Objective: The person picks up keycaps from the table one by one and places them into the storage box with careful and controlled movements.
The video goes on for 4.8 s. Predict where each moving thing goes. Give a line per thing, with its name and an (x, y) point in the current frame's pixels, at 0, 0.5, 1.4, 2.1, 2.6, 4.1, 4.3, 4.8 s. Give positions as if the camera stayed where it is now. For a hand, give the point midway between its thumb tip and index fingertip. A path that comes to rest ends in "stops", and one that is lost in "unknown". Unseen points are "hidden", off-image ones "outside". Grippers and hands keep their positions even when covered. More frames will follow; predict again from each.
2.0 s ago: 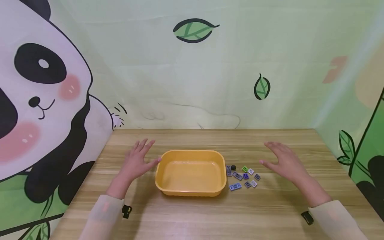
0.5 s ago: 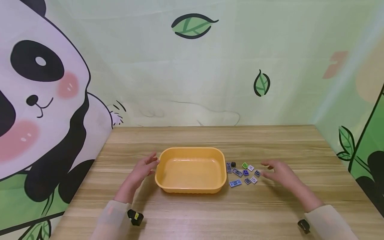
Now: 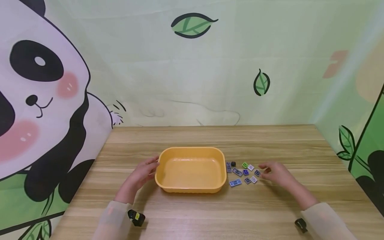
dark blue-gray square keycap: (257, 173) (257, 173) (257, 173) (258, 172) (259, 167) (253, 146) (251, 143) (243, 136)
right hand: (252, 167) (252, 169) (250, 169) (250, 169) (251, 165) (246, 145) (243, 141) (236, 137)

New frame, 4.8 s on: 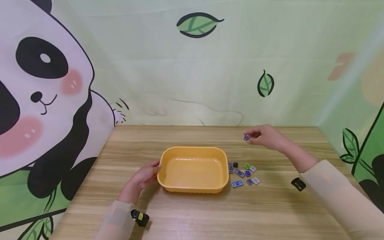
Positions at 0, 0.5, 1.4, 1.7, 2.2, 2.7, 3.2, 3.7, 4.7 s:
dark blue-gray square keycap: (247, 137) (233, 134) (206, 129) (197, 129) (189, 136) (182, 146) (178, 158) (175, 165) (175, 169)
right hand: (239, 137) (227, 133) (202, 129) (194, 130) (186, 135) (180, 145) (177, 155) (173, 162) (173, 166)

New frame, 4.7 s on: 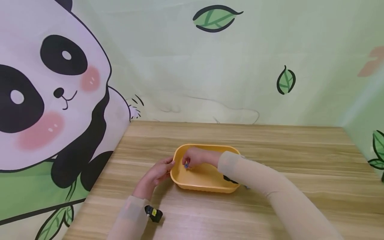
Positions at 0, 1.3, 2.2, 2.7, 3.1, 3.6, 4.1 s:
right hand: (186, 163) (186, 150) (213, 136) (229, 139) (242, 145) (261, 155) (265, 168)

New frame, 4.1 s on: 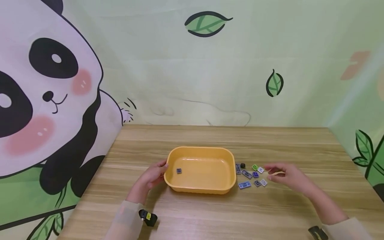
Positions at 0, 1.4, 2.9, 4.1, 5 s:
white square keycap: (263, 183) (263, 183) (263, 183) (267, 165) (263, 143)
right hand: (257, 168) (256, 177) (254, 178) (258, 162) (252, 141)

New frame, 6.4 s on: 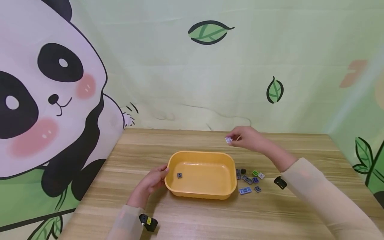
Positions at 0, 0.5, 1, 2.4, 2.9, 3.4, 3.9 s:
white square keycap: (229, 140) (213, 143) (205, 146) (192, 160) (190, 163) (189, 165) (187, 169)
right hand: (222, 140) (209, 142) (200, 145) (189, 158) (187, 161) (187, 163) (186, 166)

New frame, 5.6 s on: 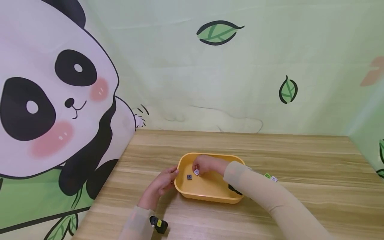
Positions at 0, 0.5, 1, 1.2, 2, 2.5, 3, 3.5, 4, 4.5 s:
right hand: (196, 169) (196, 160) (212, 144) (227, 144) (267, 164) (269, 173) (268, 175) (267, 176) stops

